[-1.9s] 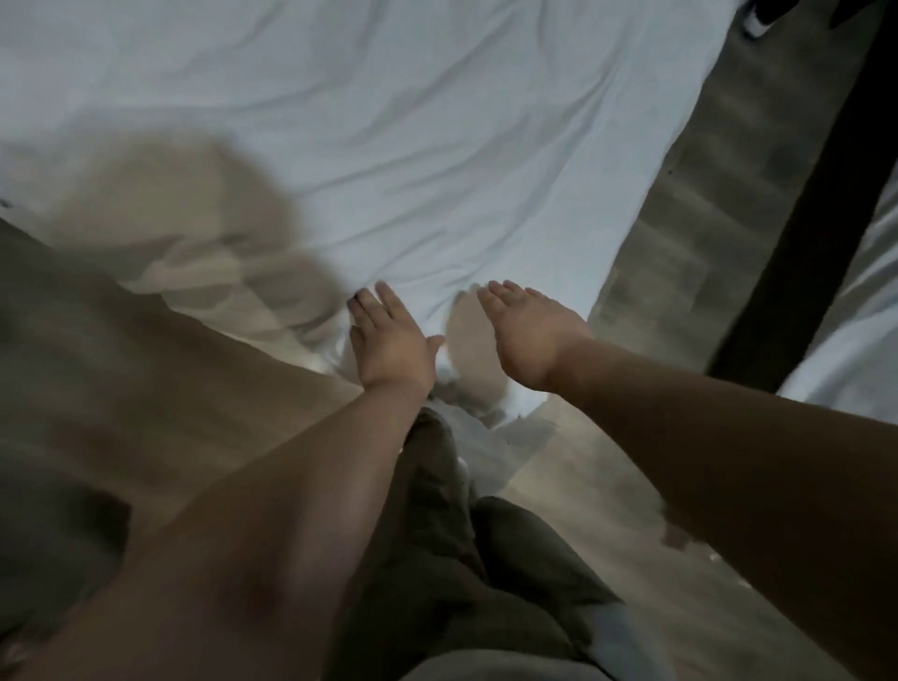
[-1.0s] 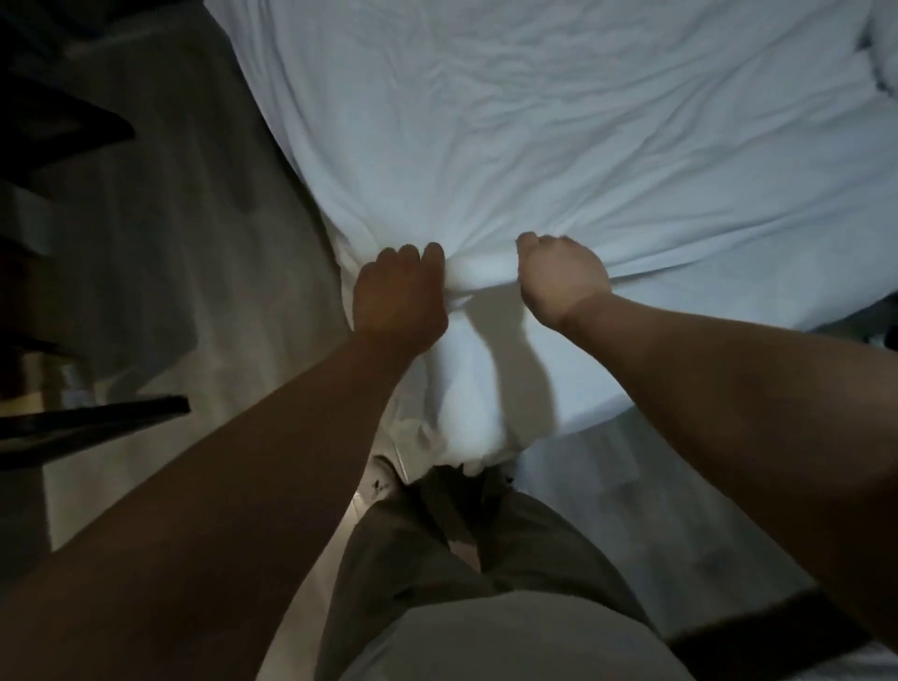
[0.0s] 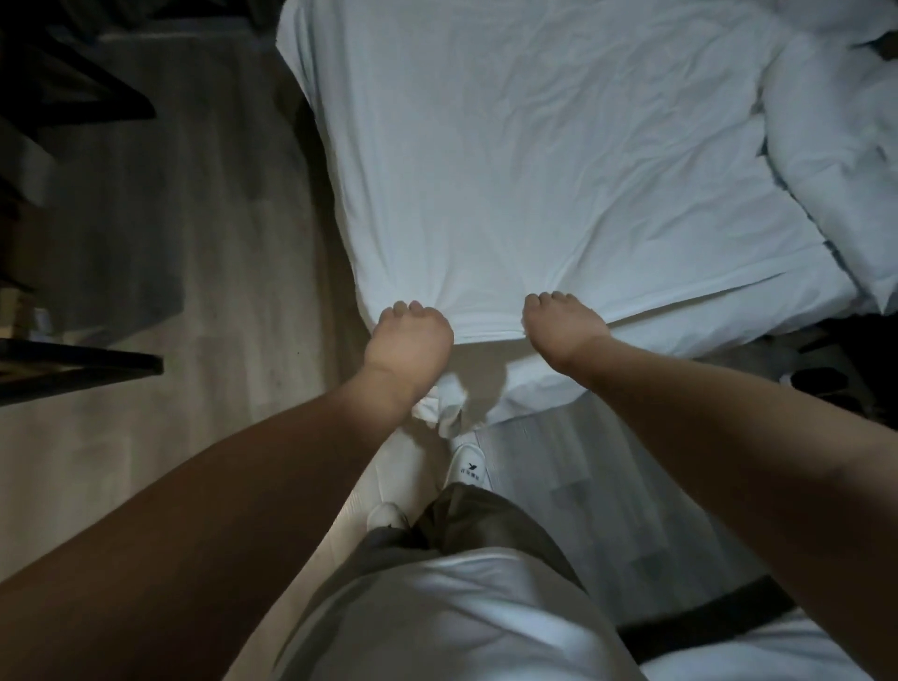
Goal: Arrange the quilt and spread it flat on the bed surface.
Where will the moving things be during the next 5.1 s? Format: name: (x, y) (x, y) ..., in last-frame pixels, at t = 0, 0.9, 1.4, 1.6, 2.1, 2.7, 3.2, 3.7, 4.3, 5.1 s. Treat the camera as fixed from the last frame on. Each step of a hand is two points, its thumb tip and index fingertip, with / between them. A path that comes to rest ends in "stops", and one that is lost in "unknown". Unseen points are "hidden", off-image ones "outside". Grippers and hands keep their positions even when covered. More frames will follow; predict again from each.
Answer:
white quilt: (603, 126) (629, 193) (627, 192) (631, 179) (683, 129) (700, 134) (697, 152) (715, 146) (751, 159) (722, 167)
left hand: (403, 341)/(414, 329) (501, 393)/(468, 335) (484, 374)/(471, 339) (487, 375)/(475, 332) (603, 361)/(588, 298) (606, 342)/(600, 314) (624, 370)/(606, 326) (720, 312)/(706, 287) (762, 339)/(747, 294) (813, 291)/(804, 285)
right hand: (555, 320)/(543, 314) (528, 350)/(523, 352) (578, 327)/(562, 299) (636, 323)/(621, 315) (654, 320)/(642, 316) (724, 271)/(710, 250) (759, 330)/(741, 323) (783, 280)/(768, 271) (847, 313)/(826, 311) (862, 311)/(842, 307)

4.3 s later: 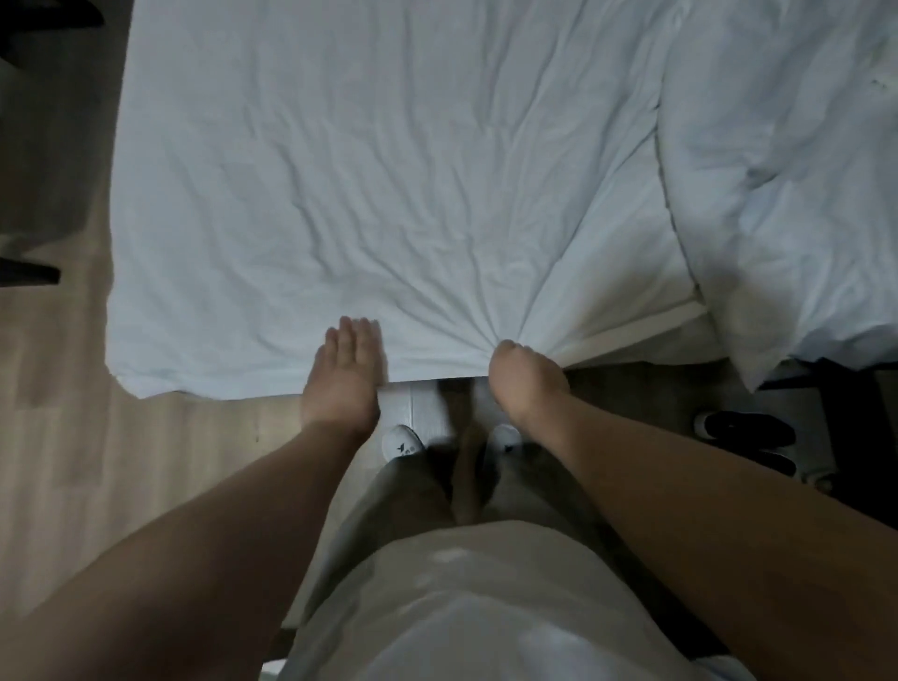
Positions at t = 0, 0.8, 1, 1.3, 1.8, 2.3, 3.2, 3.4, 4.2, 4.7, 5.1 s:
white quilt: (463, 126) (438, 132) (438, 121) (453, 117) (583, 99) (601, 127) (650, 109) (701, 106) outside outside outside
left hand: (350, 381)/(353, 319) (435, 332)/(450, 321) (425, 335)/(435, 323) (514, 342)/(516, 276) (596, 334)/(584, 317) (628, 365)/(632, 302) (736, 317)/(747, 278) (733, 316)/(746, 279) outside outside outside
right hand: (519, 368)/(515, 359) (589, 367)/(589, 356) (595, 360)/(594, 352) (605, 323)/(604, 306) (705, 308)/(695, 292) (788, 353)/(762, 353) (810, 365)/(850, 308) (816, 344)/outside outside outside outside

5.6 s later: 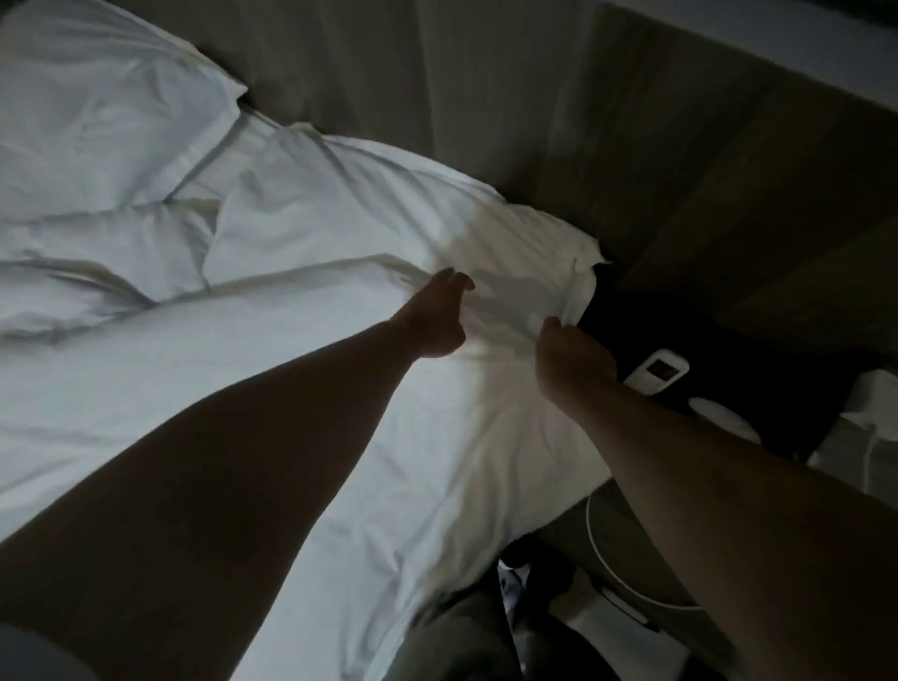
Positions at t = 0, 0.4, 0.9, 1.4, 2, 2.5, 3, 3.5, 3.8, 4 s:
white quilt: (154, 379) outside outside stops
left hand: (445, 328)/(466, 289) (365, 409)/(360, 382) outside outside unknown
right hand: (551, 344)/(552, 331) (486, 392)/(486, 379) outside outside unknown

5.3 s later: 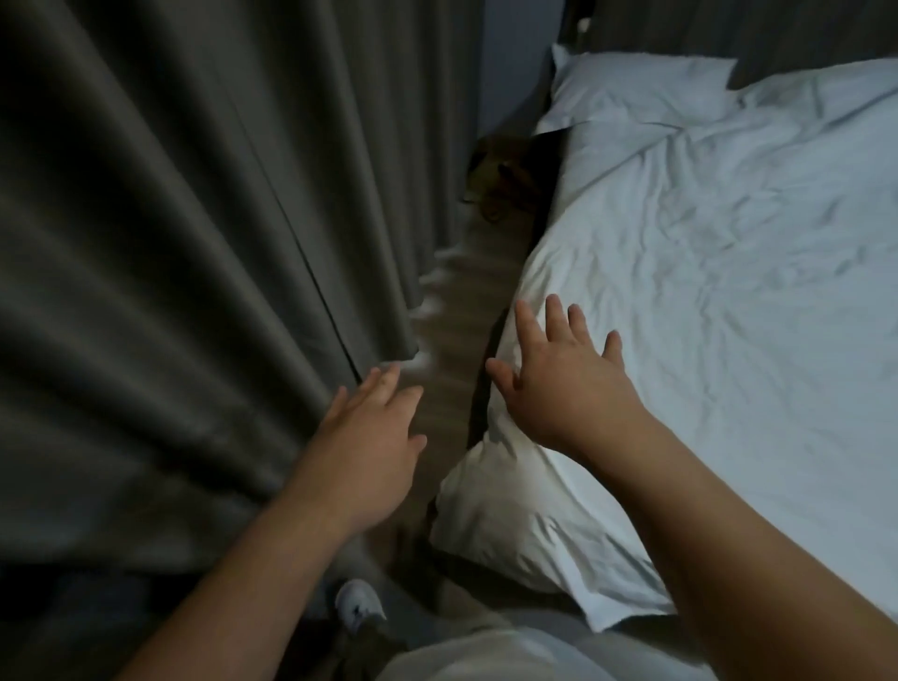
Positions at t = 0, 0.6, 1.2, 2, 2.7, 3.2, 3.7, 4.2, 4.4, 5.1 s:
white quilt: (758, 323) (758, 323) (758, 323) (758, 323) (758, 323) (758, 323) (747, 129) (737, 14) (733, 21) (756, 33)
left hand: (430, 423)/(422, 369) (448, 254)/(468, 231) (518, 123)/(531, 116) (587, 102)/(600, 108) (634, 77)/(649, 82) (679, 111)/(703, 111) (715, 118)/(726, 126) (697, 26)/(697, 35) (699, 16)/(702, 25) (698, 42)/(701, 47)
right hand: (490, 353)/(525, 288) (504, 260)/(557, 238) (573, 110)/(612, 100) (621, 99)/(652, 105) (663, 80)/(689, 85) (670, 113)/(692, 116) (689, 128)/(701, 134) (661, 66)/(696, 57) (695, 47)/(701, 53) (712, 46)/(718, 52)

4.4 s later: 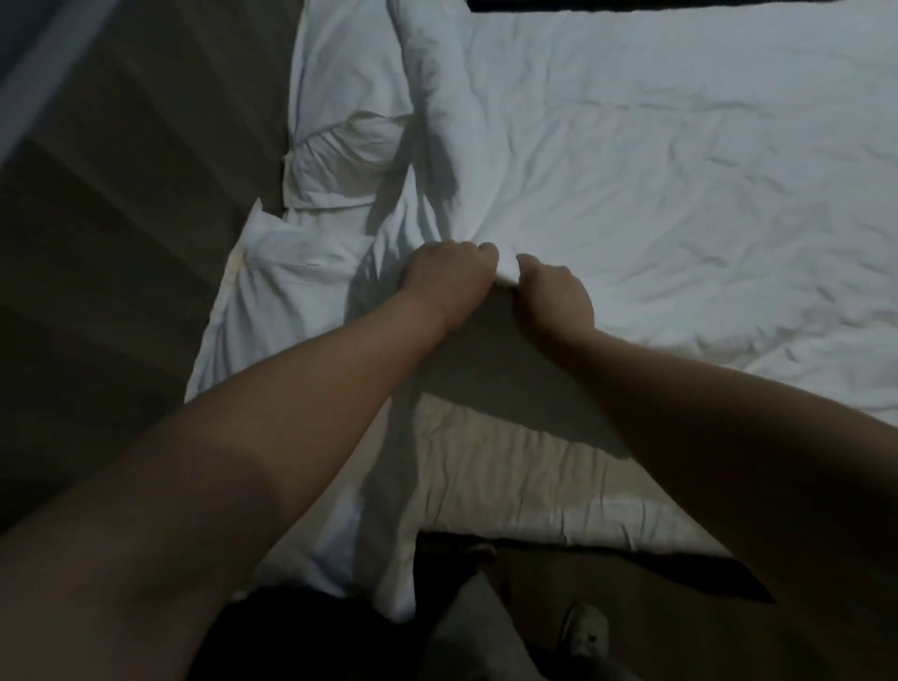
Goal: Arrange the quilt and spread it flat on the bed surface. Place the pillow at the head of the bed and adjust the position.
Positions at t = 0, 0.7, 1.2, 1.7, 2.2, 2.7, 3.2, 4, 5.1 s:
white quilt: (673, 197) (676, 163) (623, 149) (667, 107) (698, 69) (742, 156) (752, 216) (716, 422) (666, 426)
left hand: (481, 257)/(478, 254) (388, 264)/(388, 259) (363, 147)/(378, 136) (390, 228)/(386, 232) (329, 49)/(328, 98) (343, 132)/(332, 141) (293, 449)/(119, 362) (247, 673)/(266, 616) outside/(220, 679)
right hand: (521, 280)/(525, 269) (546, 247)/(547, 238) (405, 251)/(451, 164) (475, 136)/(487, 149) (452, 81)/(495, 44) (407, 241)/(414, 277) (319, 305)/(332, 359) (398, 664)/(402, 661) (603, 646)/(607, 625)

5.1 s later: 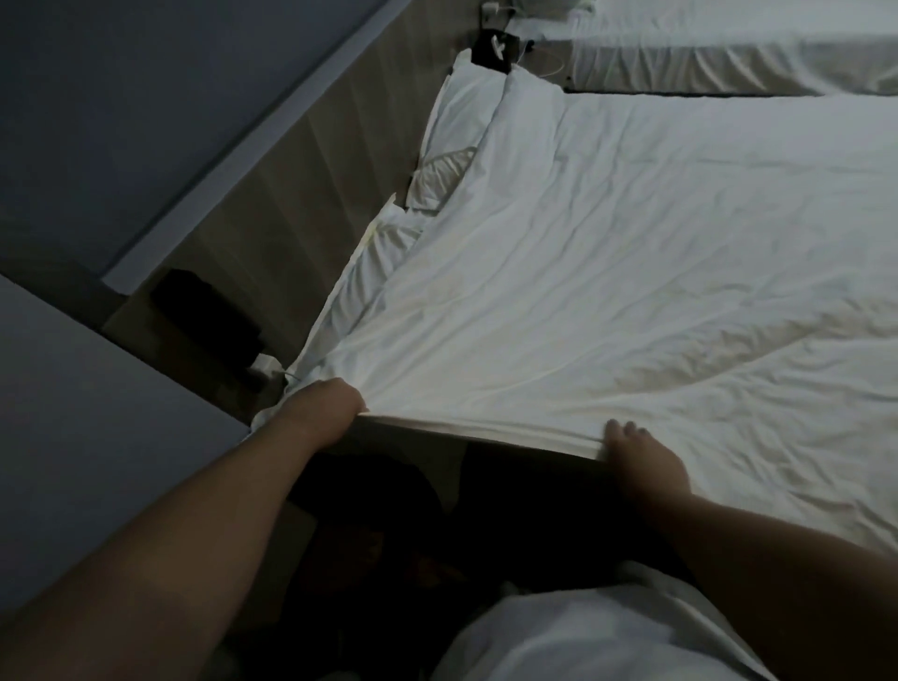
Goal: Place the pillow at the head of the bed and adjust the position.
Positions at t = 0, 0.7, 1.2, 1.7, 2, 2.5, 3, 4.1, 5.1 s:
white quilt: (659, 267) (734, 291) (800, 328) (857, 367) (857, 378) (868, 361) outside outside outside
left hand: (362, 413)/(356, 410) (590, 479)/(596, 447) (573, 497)/(568, 469) (773, 566)/(771, 548) (771, 567)/(777, 531) (896, 620)/outside outside outside outside
right hand: (609, 451)/(615, 443) (647, 501)/(644, 491) (792, 619)/(782, 611) (854, 617)/(848, 604) outside outside outside outside outside

